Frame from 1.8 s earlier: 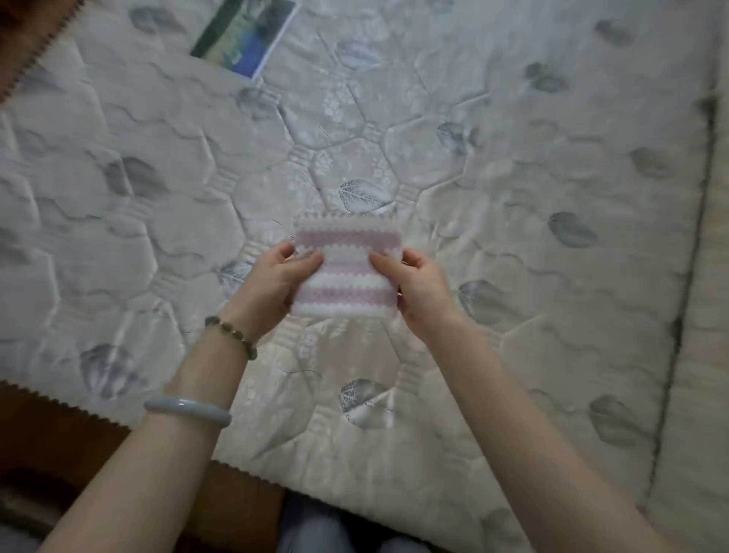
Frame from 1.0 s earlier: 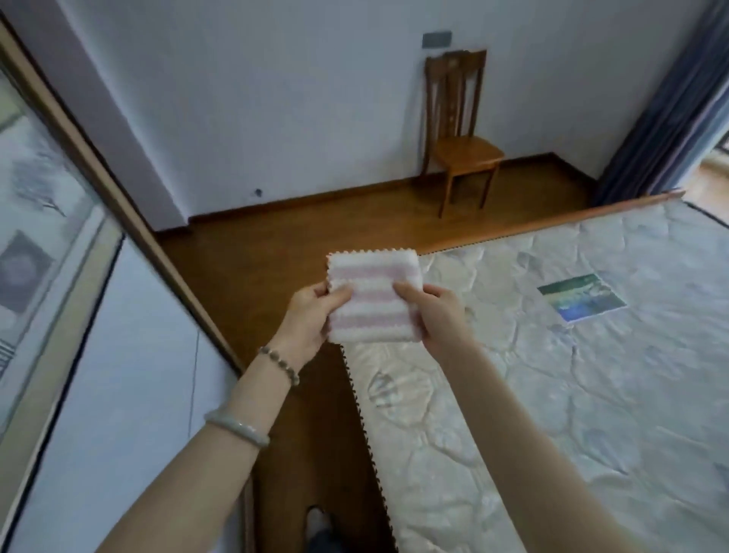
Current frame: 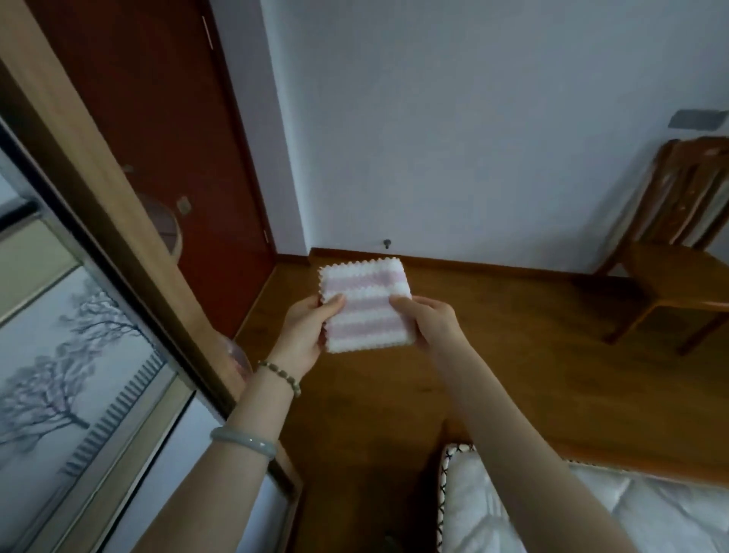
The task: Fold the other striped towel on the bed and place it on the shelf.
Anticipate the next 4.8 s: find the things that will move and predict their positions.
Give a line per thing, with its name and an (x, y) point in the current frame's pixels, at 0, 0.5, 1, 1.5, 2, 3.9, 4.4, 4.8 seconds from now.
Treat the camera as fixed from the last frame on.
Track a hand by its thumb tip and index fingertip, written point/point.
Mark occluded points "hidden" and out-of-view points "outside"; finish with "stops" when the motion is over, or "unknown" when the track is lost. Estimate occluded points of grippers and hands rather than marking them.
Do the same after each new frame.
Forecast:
pink and white striped towel: (366, 304) (351, 233) (314, 190) (272, 193) (248, 251) (202, 352) stops
left hand: (347, 296)/(348, 290) (338, 225)/(338, 221) (303, 182)/(302, 182) (265, 187)/(260, 197) (254, 249)/(254, 254) (204, 347)/(197, 363) (208, 342)/(204, 357) (202, 324)/(197, 342)
right hand: (390, 299)/(394, 302) (364, 223)/(370, 230) (324, 180)/(327, 187) (281, 177)/(278, 182) (246, 232)/(247, 238) unknown

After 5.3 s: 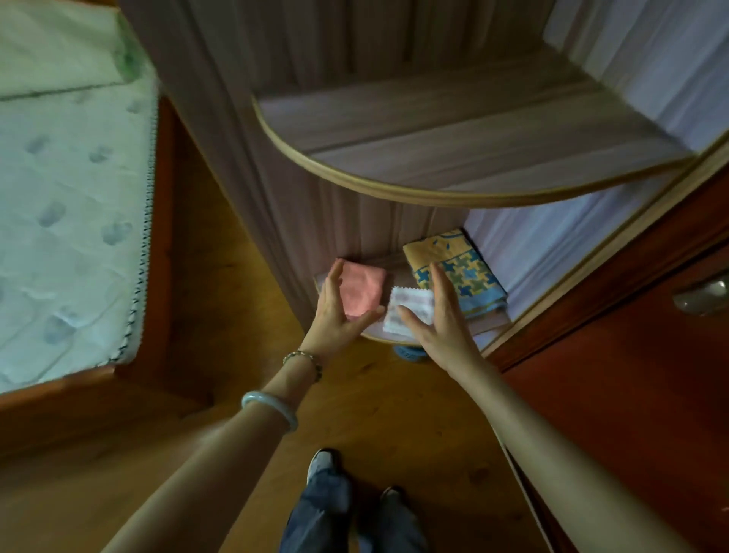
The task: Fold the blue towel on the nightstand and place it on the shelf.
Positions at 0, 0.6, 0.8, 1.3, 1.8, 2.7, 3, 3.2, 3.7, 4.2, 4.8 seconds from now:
left hand: (386, 309)/(344, 258) outside outside unknown
right hand: (395, 306)/(429, 264) outside outside unknown

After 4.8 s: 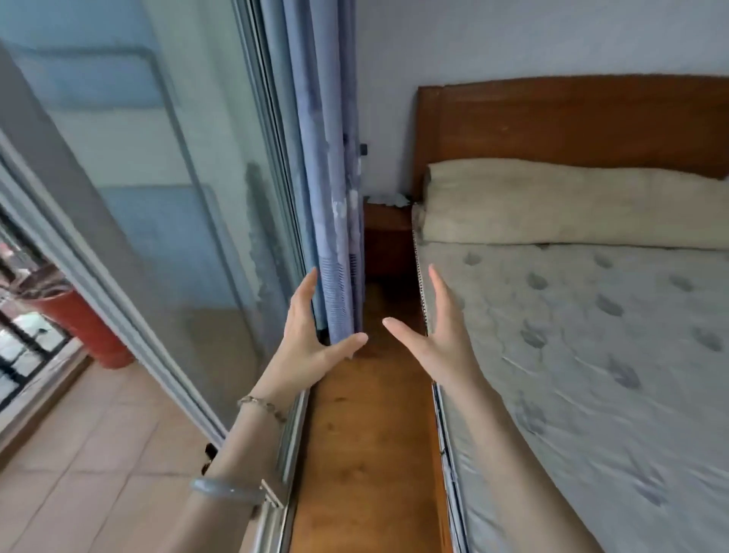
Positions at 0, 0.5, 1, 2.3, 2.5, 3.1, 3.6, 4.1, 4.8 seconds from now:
light blue towel: (387, 200) (387, 200) (387, 200) (387, 200) (387, 200) (389, 199) (385, 187) (383, 161) (382, 204)
left hand: (368, 333)/(317, 266) (390, 209)/(368, 175) (396, 164)/(380, 143) (398, 165)/(390, 159) (389, 181)/(385, 178) (376, 206)/(377, 204) (368, 187)/(368, 185) (359, 151)/(359, 151) (360, 214)/(361, 216)
right hand: (386, 317)/(431, 262) (400, 206)/(438, 178) (403, 162)/(432, 148) (408, 163)/(413, 162) (400, 181)/(404, 181) (400, 207)/(401, 205) (398, 191)/(399, 189) (401, 158)/(400, 157) (405, 215)/(400, 218)

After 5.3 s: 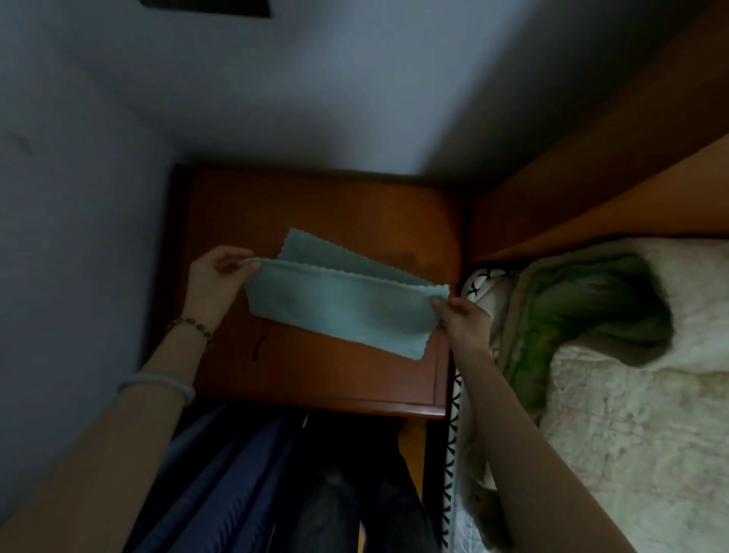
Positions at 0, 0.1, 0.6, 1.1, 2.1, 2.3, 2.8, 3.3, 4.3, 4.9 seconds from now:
light blue towel: (345, 301) (348, 296) (351, 292) (354, 290) (334, 287) (329, 295) (313, 295) (311, 293) (317, 294) (355, 307)
left hand: (259, 264)/(254, 257) (269, 245)/(264, 240) (294, 226)/(280, 216) (353, 314)/(350, 271) (381, 284)/(368, 275) (325, 285)/(327, 268) (288, 274)/(281, 274) (289, 275)/(273, 250) (296, 277)/(263, 268) (333, 279)/(327, 264)
right hand: (430, 300)/(436, 303) (434, 294)/(437, 298) (446, 303)/(444, 303) (372, 327)/(386, 298) (359, 314)/(364, 294) (337, 318)/(339, 290) (354, 321)/(350, 297) (319, 300)/(329, 270) (341, 293)/(365, 281) (393, 301)/(393, 291)

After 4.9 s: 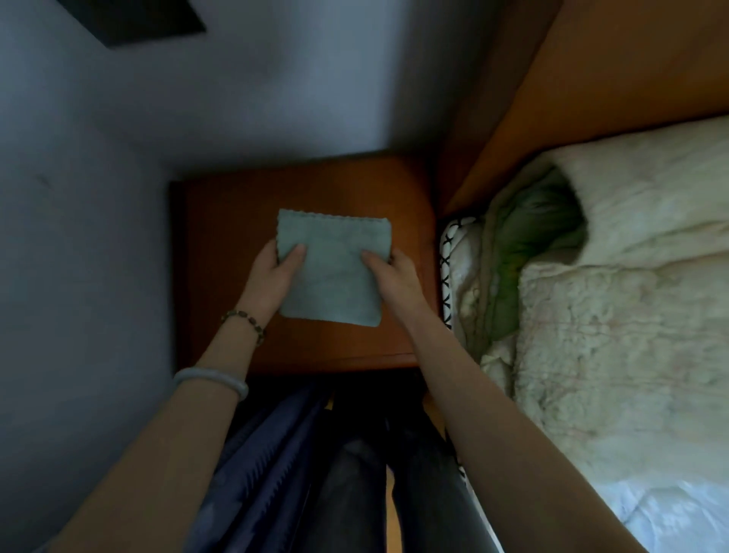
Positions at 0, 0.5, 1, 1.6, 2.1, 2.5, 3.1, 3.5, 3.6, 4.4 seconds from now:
light blue towel: (333, 267) (573, 256) hidden hidden hidden hidden hidden hidden hidden hidden
left hand: (306, 244)/(303, 235) (535, 185)/(516, 167) unknown
right hand: (362, 254)/(363, 247) (720, 224)/(674, 229) unknown

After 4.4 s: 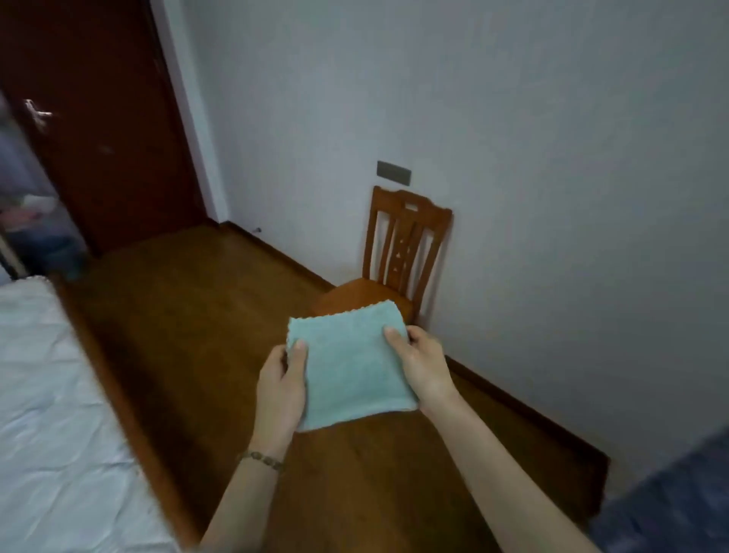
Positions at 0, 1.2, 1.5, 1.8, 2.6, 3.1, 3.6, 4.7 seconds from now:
light blue towel: (351, 366) (190, 172) (169, 148) (155, 138) (106, 136) (68, 144) (32, 151) (11, 217)
left hand: (303, 338)/(311, 350) (160, 160)/(168, 172) (143, 136)/(148, 146) (131, 129)/(137, 137) (86, 130)/(90, 136) (47, 140)/(49, 144) (14, 151)/(17, 156) outside
right hand: (384, 323)/(383, 333) (201, 156)/(200, 161) (180, 134)/(179, 139) (164, 126)/(162, 129) (110, 126)/(110, 130) (68, 137)/(70, 141) (29, 146)/(28, 144) (6, 208)/(13, 211)

